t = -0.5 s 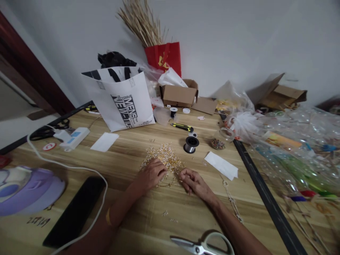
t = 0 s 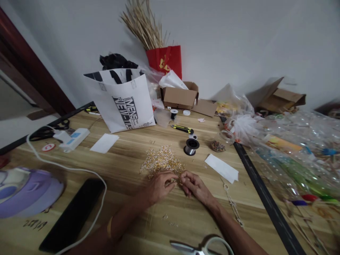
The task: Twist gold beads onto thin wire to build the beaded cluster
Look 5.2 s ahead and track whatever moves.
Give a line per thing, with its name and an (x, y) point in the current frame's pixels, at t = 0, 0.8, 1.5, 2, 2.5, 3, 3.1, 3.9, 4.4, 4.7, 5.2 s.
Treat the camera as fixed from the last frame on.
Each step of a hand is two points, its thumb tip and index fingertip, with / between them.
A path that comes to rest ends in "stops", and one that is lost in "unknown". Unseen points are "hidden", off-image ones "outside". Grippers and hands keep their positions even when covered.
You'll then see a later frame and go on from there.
thin wire with gold beads: (177, 183) (178, 186) (179, 187) (180, 190) (175, 192) stops
left hand: (175, 183)/(179, 181) (176, 188)/(179, 190) (178, 192)/(179, 195) (178, 193)/(179, 197) (171, 174)/(174, 175) (169, 170)/(170, 175) (167, 169)/(169, 172) (167, 169)/(167, 167) (168, 170)/(166, 167) (167, 169)/(166, 167) (166, 167)/(166, 167)
right hand: (182, 179)/(182, 184) (181, 181)/(182, 185) (182, 181)/(183, 185) (181, 186)/(184, 190) stops

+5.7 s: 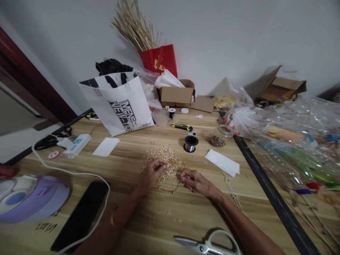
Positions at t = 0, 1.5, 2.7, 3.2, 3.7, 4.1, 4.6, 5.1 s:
thin wire with gold beads: (175, 188) (175, 187) (177, 184) stops
left hand: (167, 166)/(167, 165) (170, 169)/(169, 166) (175, 174)/(175, 174) (177, 177)/(175, 173) (175, 176)/(176, 172) (172, 175)/(176, 173) stops

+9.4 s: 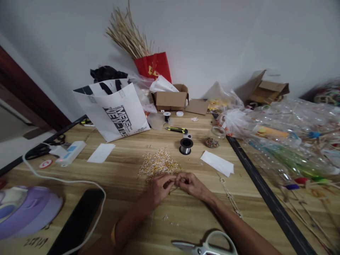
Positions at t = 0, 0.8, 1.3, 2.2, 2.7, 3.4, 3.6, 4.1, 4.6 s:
left hand: (172, 182)/(178, 182) (169, 179)/(173, 176) (169, 178)/(173, 175) (169, 179)/(173, 176) (169, 178)/(172, 176) (169, 179)/(173, 176) (170, 179)/(173, 177) (170, 179)/(174, 176) (171, 181)/(175, 178)

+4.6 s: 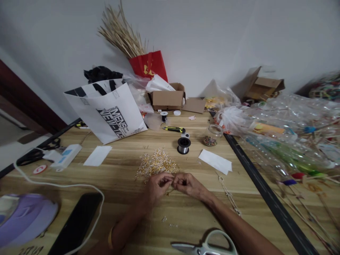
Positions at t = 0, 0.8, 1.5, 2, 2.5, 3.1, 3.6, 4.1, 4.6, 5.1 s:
left hand: (170, 182)/(173, 179) (170, 182)/(174, 180) (170, 184)/(175, 169) (173, 185)/(177, 171) (172, 185)/(177, 172) (171, 183)/(175, 171) (173, 181)/(176, 180) (176, 184)/(176, 187) (176, 183)/(175, 188) (173, 180)/(172, 185)
right hand: (174, 187)/(176, 190) (174, 185)/(177, 188) (173, 182)/(173, 183) (173, 182)/(175, 184) (175, 179)/(177, 184) (173, 180)/(176, 184) (176, 179)/(177, 183) (176, 179)/(177, 183) (175, 179)/(176, 182) (176, 179)/(177, 179)

